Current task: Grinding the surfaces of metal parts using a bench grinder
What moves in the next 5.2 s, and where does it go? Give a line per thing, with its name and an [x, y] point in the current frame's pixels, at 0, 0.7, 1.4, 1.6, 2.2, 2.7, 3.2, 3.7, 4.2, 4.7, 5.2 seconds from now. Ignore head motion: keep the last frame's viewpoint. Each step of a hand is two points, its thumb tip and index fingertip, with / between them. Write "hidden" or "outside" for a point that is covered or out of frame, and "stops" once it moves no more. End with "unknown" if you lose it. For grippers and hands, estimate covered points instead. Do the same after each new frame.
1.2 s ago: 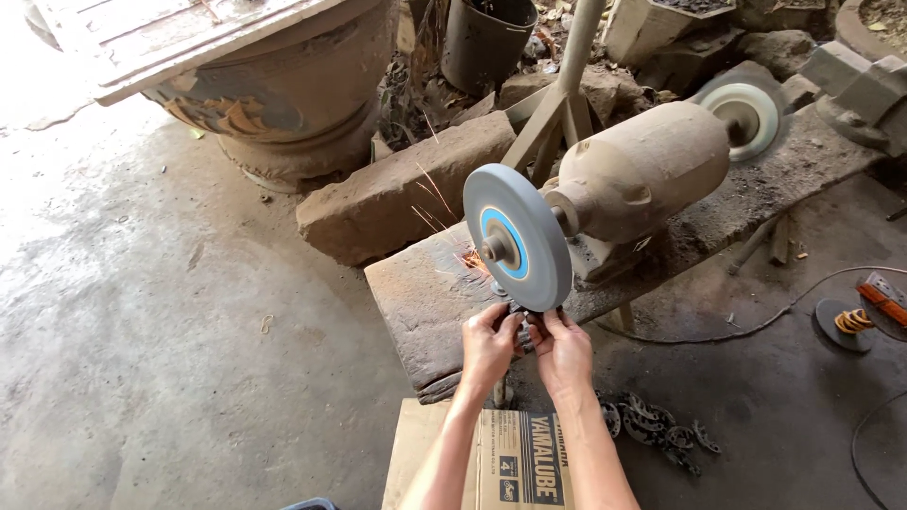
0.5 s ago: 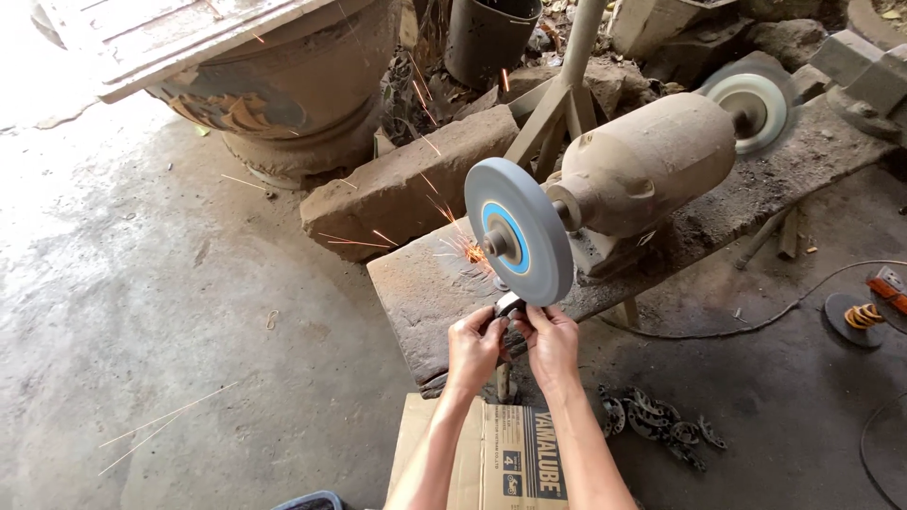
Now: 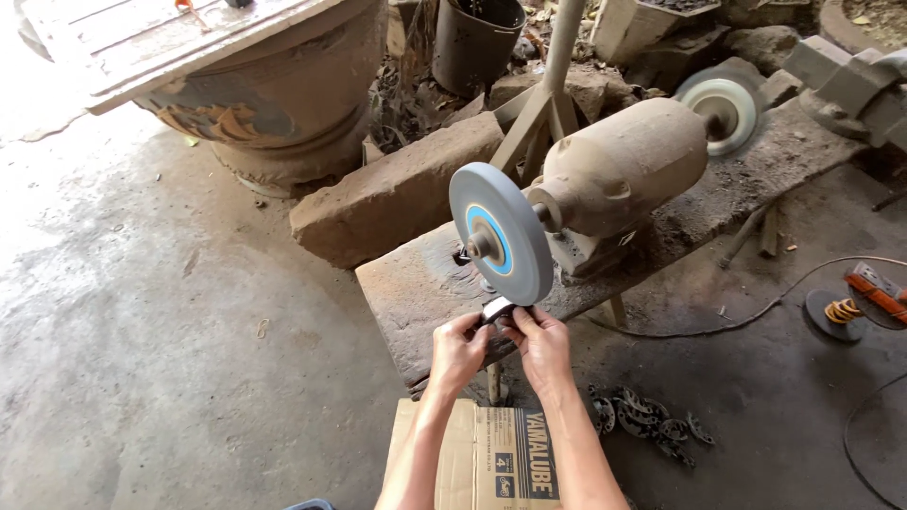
curved metal brake shoe: [496, 312] [504, 308] [499, 309] [494, 308] [495, 305] [492, 311] [489, 309] [493, 307] [510, 312] [520, 311] [499, 314]
left hand: [488, 326]/[488, 318] [498, 316]/[502, 310] [493, 326]/[498, 322] [488, 325]/[493, 321] [488, 321]/[492, 311] [481, 327]/[484, 319] [481, 326]/[485, 318] [485, 321]/[485, 309] [490, 319]/[494, 318] [500, 315]/[503, 320] [490, 339]/[496, 336]
right hand: [516, 307]/[513, 304] [526, 298]/[525, 299] [521, 303]/[520, 302] [511, 301]/[511, 300] [514, 299]/[514, 300] [511, 305]/[512, 306] [507, 305]/[506, 306] [516, 301]/[515, 302] [523, 311]/[522, 312] [532, 309]/[532, 312] [504, 307]/[506, 308]

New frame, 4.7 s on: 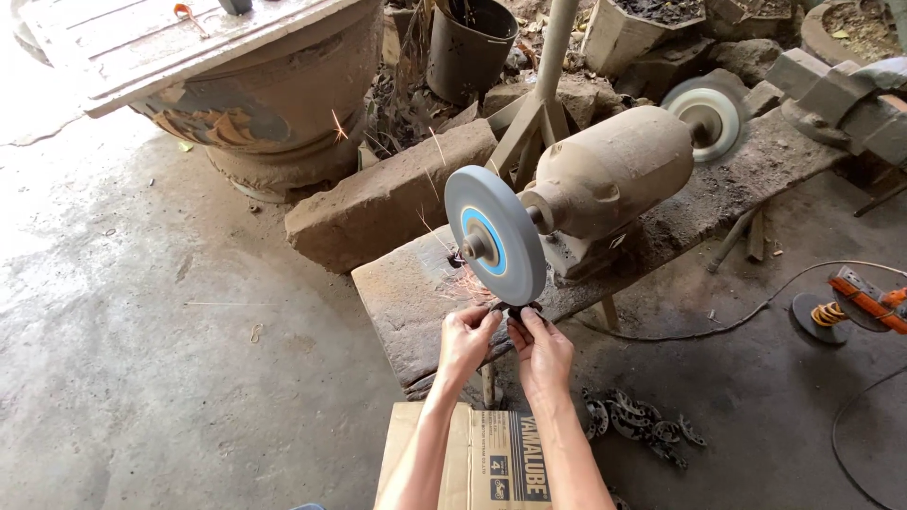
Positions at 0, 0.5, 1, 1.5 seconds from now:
curved metal brake shoe: [514, 312] [493, 315] [507, 309] [502, 306]
left hand: [495, 316]/[497, 320] [485, 339]/[490, 336] [484, 320]/[488, 306] [485, 318]/[487, 301]
right hand: [526, 309]/[526, 313] [498, 307]/[500, 309] [522, 311]/[522, 311] [522, 306]/[522, 306]

